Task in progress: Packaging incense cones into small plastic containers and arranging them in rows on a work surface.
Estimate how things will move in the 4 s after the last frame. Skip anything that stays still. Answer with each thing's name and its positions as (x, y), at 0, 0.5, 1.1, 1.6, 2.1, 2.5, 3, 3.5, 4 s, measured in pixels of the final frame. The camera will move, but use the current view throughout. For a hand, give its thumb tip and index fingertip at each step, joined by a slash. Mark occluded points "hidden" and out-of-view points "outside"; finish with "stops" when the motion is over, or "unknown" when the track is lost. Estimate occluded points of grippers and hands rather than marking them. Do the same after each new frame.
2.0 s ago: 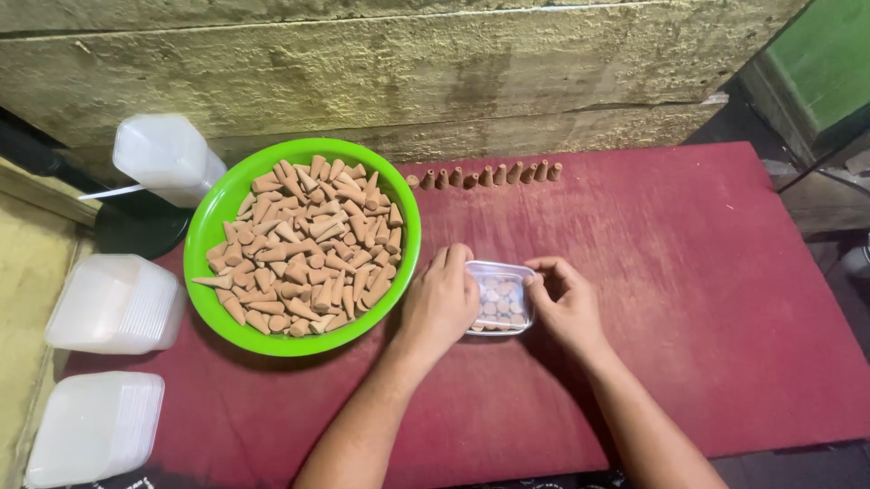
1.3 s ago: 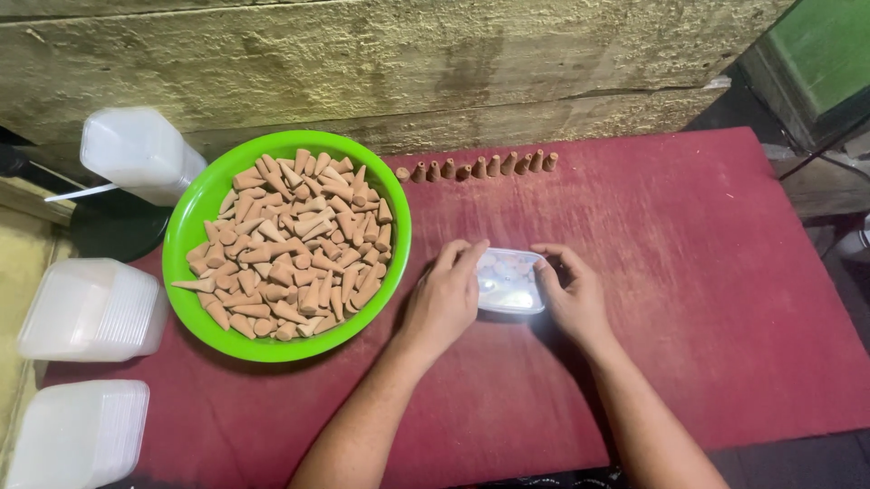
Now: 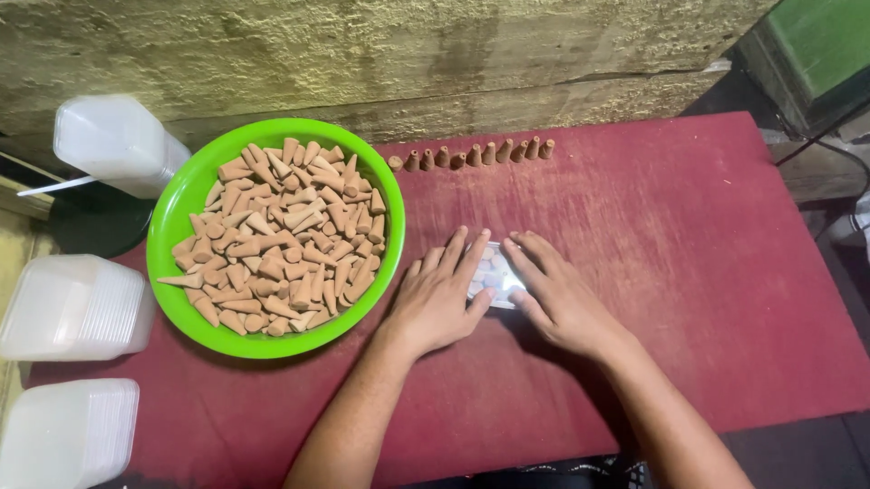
clear lidded plastic container of incense cones: (498, 276) (501, 275) (511, 233) (493, 249) (496, 259) (506, 255) (515, 263) (512, 260) (489, 244)
left hand: (488, 294)/(485, 231) (488, 294)/(486, 230) (502, 275)/(483, 190) (497, 260)/(475, 205) (491, 256)/(483, 219) (489, 254)/(485, 215) (502, 280)/(489, 215) (494, 284)/(484, 210) (463, 242)/(465, 218)
right hand: (512, 295)/(503, 246) (514, 308)/(510, 240) (544, 272)/(555, 168) (527, 249)/(526, 202) (509, 254)/(510, 211) (517, 250)/(522, 211) (525, 245)/(518, 232) (509, 264)/(514, 218) (503, 293)/(534, 197)

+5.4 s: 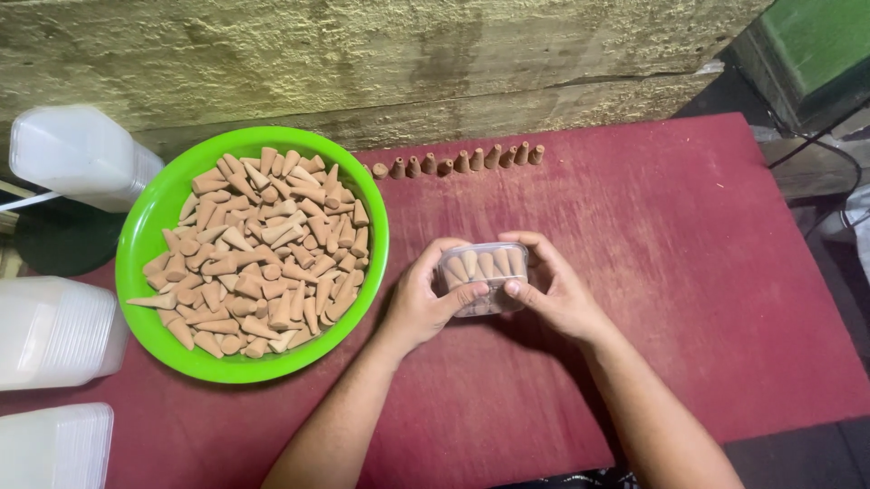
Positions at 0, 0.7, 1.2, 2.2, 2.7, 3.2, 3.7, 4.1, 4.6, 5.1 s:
clear lidded plastic container of incense cones: (484, 277) (495, 273) (501, 268) (497, 272) (490, 275) (485, 278) (490, 299) (493, 287) (490, 294) (483, 287)
left hand: (489, 287)/(470, 244) (496, 302)/(482, 252) (456, 269)/(460, 222) (474, 277)/(482, 258) (467, 271)/(479, 259) (481, 273)/(484, 254) (495, 288)/(481, 250) (475, 275)/(483, 237) (475, 284)/(490, 265) (451, 279)/(472, 264)
right hand: (506, 288)/(505, 233) (562, 263)/(515, 215) (512, 275)/(528, 215) (503, 274)/(509, 236) (536, 262)/(513, 219) (527, 263)/(500, 230) (503, 282)/(491, 247) (517, 259)/(525, 216) (497, 284)/(499, 255) (508, 269)/(491, 232)

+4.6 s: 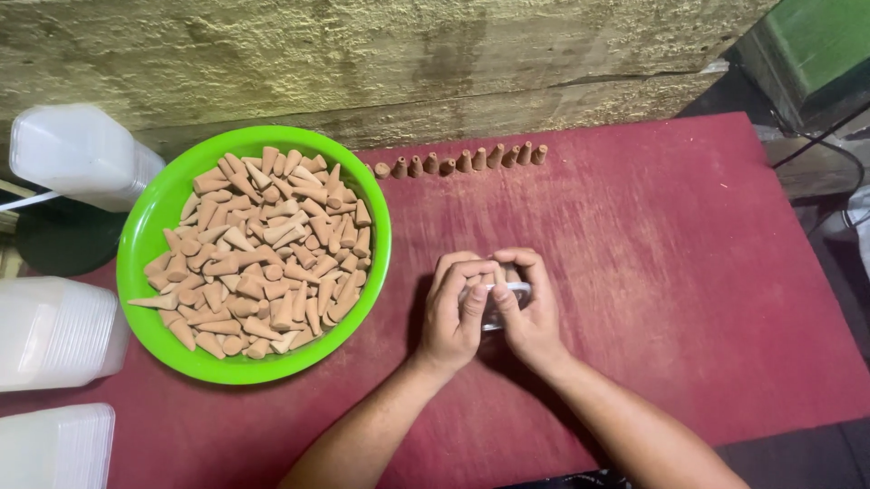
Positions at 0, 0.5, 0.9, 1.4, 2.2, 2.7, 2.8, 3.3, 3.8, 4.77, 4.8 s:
clear lidded plastic container of incense cones: (492, 295) (485, 288) (487, 277) (489, 273) (489, 283) (489, 286) (490, 287) (493, 275) (489, 266) (500, 284) (500, 284)
left hand: (477, 285)/(492, 266) (453, 280)/(475, 265) (484, 283)/(467, 253) (446, 267)/(471, 252) (482, 273)/(471, 267) (480, 278)/(471, 270) (481, 280)/(470, 272) (479, 255)/(470, 256) (486, 259)/(469, 256) (489, 260)/(489, 244) (486, 257)/(488, 244)
right hand: (499, 285)/(501, 255) (510, 269)/(493, 232) (498, 286)/(495, 240) (519, 257)/(519, 220) (530, 253)/(499, 236) (527, 256)/(498, 240) (529, 253)/(497, 238) (530, 247)/(505, 226) (517, 251)/(504, 225) (504, 269)/(503, 253) (508, 266)/(501, 250)

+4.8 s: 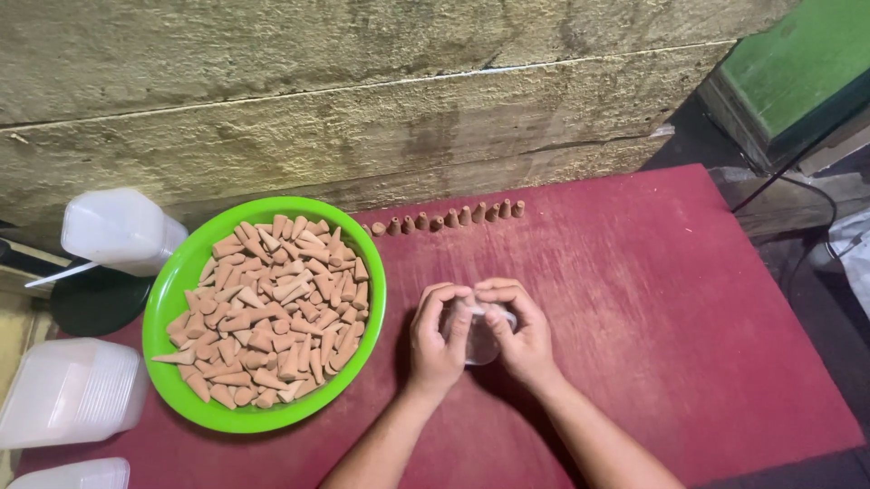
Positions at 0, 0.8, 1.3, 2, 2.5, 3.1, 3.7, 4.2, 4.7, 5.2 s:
clear lidded plastic container of incense cones: (480, 327) (470, 330) (457, 305) (471, 297) (481, 308) (480, 320) (481, 313) (466, 289) (478, 285) (476, 285)
left hand: (465, 304)/(467, 292) (446, 295)/(452, 293) (450, 293)/(434, 266) (467, 301)/(439, 250) (476, 308)/(458, 267) (477, 306)/(469, 289) (475, 304)/(469, 281) (430, 287)/(421, 254) (465, 301)/(436, 251) (468, 302)/(446, 265)
right hand: (487, 311)/(480, 297) (493, 297)/(465, 279) (476, 320)/(479, 260) (493, 298)/(489, 265) (480, 302)/(488, 270) (483, 300)/(487, 283) (486, 299)/(488, 275) (471, 327)/(492, 247) (485, 300)/(495, 255) (493, 305)/(502, 261)

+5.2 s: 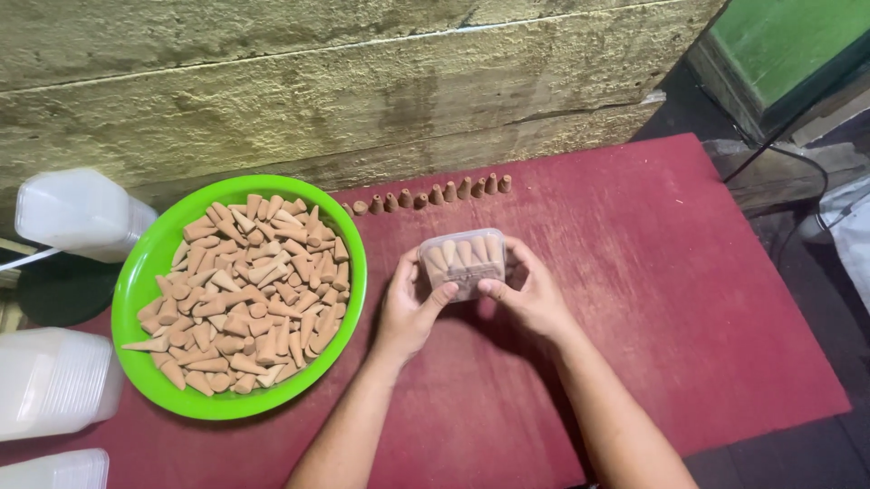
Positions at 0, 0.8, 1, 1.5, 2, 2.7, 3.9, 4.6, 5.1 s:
clear lidded plastic container of incense cones: (464, 264) (460, 279) (463, 281) (447, 271) (461, 275) (462, 290) (463, 280) stops
left hand: (455, 281)/(433, 244) (459, 283)/(443, 262) (457, 282)/(441, 263) (423, 265)/(418, 230) (449, 281)/(435, 240) (459, 278)/(454, 256) (451, 281)/(435, 238) (460, 288)/(433, 231) (454, 284)/(431, 230)
right hand: (481, 284)/(491, 238) (468, 292)/(476, 256) (470, 294)/(480, 257) (471, 309)/(454, 268) (472, 277)/(479, 230) (462, 279)/(474, 254) (458, 282)/(469, 242) (460, 280)/(470, 235) (464, 284)/(473, 233)

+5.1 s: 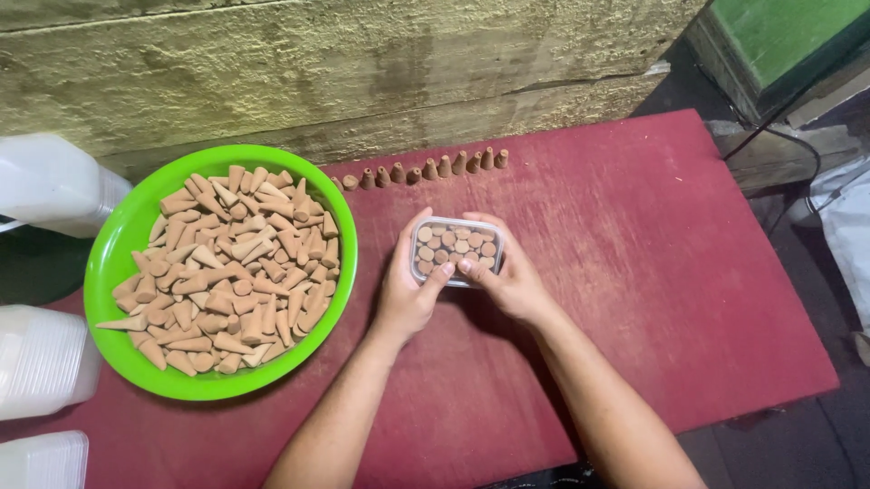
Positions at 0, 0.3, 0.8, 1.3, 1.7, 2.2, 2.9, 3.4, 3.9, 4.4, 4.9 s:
clear lidded plastic container of incense cones: (457, 251) (452, 263) (437, 297) (401, 313) (401, 313) (401, 313) (401, 313) (401, 313) (407, 310) (459, 248) (463, 260)
brown incense cone: (337, 183) (337, 183) (337, 183) (330, 178) (324, 173) (439, 159) (512, 156) (517, 156) stops
left hand: (449, 262)/(424, 206) (441, 253)/(434, 217) (407, 290)/(405, 271) (324, 389)/(339, 374) (324, 398)/(342, 386) (334, 388)/(337, 365) (339, 387)/(346, 369) (345, 389)/(336, 352) (401, 349)/(361, 297) (438, 272)/(412, 227) (447, 279)/(418, 233)
right hand: (459, 262)/(468, 209) (463, 259)/(460, 219) (477, 252)/(465, 246) (345, 193)/(357, 178) (325, 169)/(321, 175) (440, 168)/(437, 157) (514, 156)/(510, 151) (525, 155)/(524, 142) (440, 348)/(423, 258) (488, 274)/(501, 196) (503, 295)/(503, 204)

